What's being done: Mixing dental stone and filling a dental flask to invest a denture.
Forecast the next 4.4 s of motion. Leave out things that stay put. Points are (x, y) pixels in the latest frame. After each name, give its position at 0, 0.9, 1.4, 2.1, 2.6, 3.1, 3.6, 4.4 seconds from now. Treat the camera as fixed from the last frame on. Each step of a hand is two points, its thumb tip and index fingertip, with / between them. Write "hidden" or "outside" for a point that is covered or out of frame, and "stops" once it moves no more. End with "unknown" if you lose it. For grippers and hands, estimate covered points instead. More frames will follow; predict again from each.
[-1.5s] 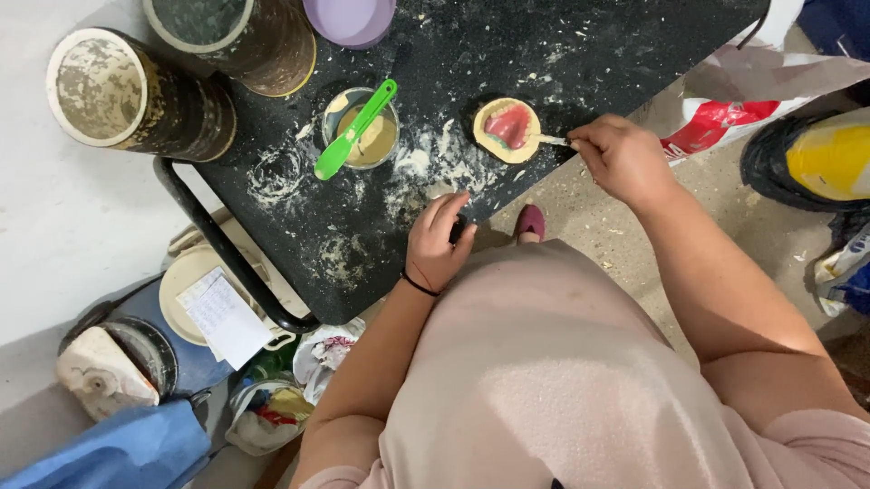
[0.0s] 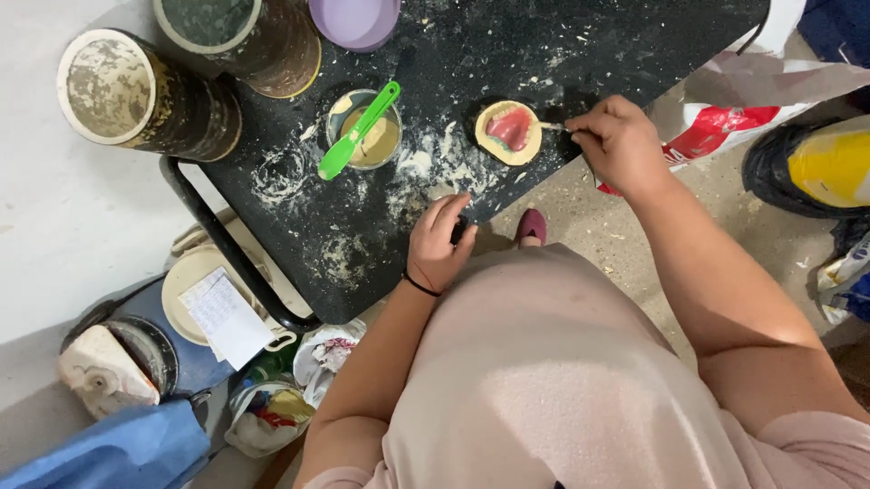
yellow stone cast with pink denture: (508, 132) (508, 132) (508, 132) (508, 132) (508, 132) (519, 127) (530, 126) (528, 129)
thin plaster-coated metal spatula: (571, 128) (411, 135) (425, 130) (593, 119) (591, 127) (580, 111) (587, 142) (547, 168)
left hand: (474, 221)/(469, 191) (433, 147)/(349, 73) (416, 138)/(352, 72) (484, 170)/(468, 97) (515, 185)/(467, 95) (498, 166)/(469, 100) (518, 166)/(499, 104) (483, 196)/(453, 143)
right hand: (576, 132)/(572, 125) (420, 146)/(409, 132) (430, 136)/(427, 126) (597, 101)/(584, 122) (596, 101)/(579, 124) (580, 115)/(574, 102) (590, 146)/(586, 138) (540, 170)/(540, 162)

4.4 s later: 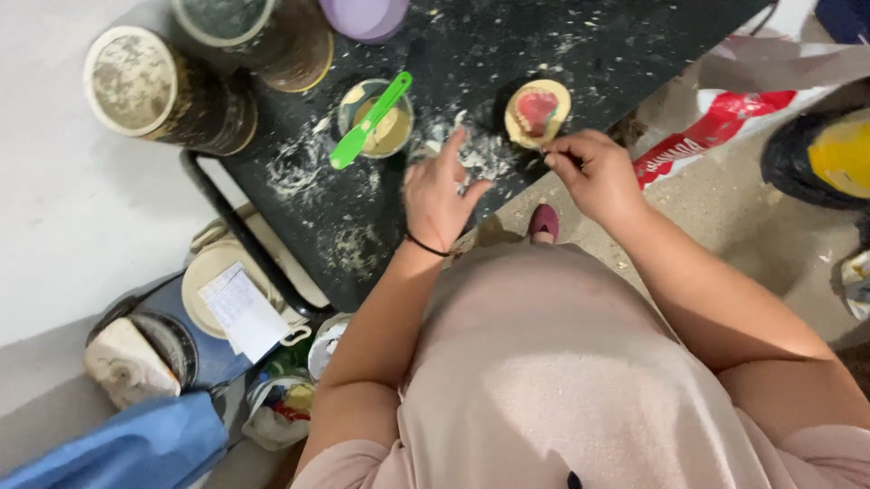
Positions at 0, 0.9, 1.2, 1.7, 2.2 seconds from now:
yellow stone cast with pink denture: (537, 113) (537, 113) (537, 113) (537, 113) (552, 100)
thin plaster-coated metal spatula: (555, 155) (429, 134) (468, 113) (622, 31) (631, 20)
left hand: (491, 185)/(460, 131) (419, 137)/(351, 70) (424, 132)/(353, 68) (545, 156)/(481, 92) (565, 126)/(519, 53)
right hand: (548, 157)/(548, 149) (428, 126)/(424, 132) (466, 108)/(468, 115) (626, 37)/(620, 21) (643, 33)/outside

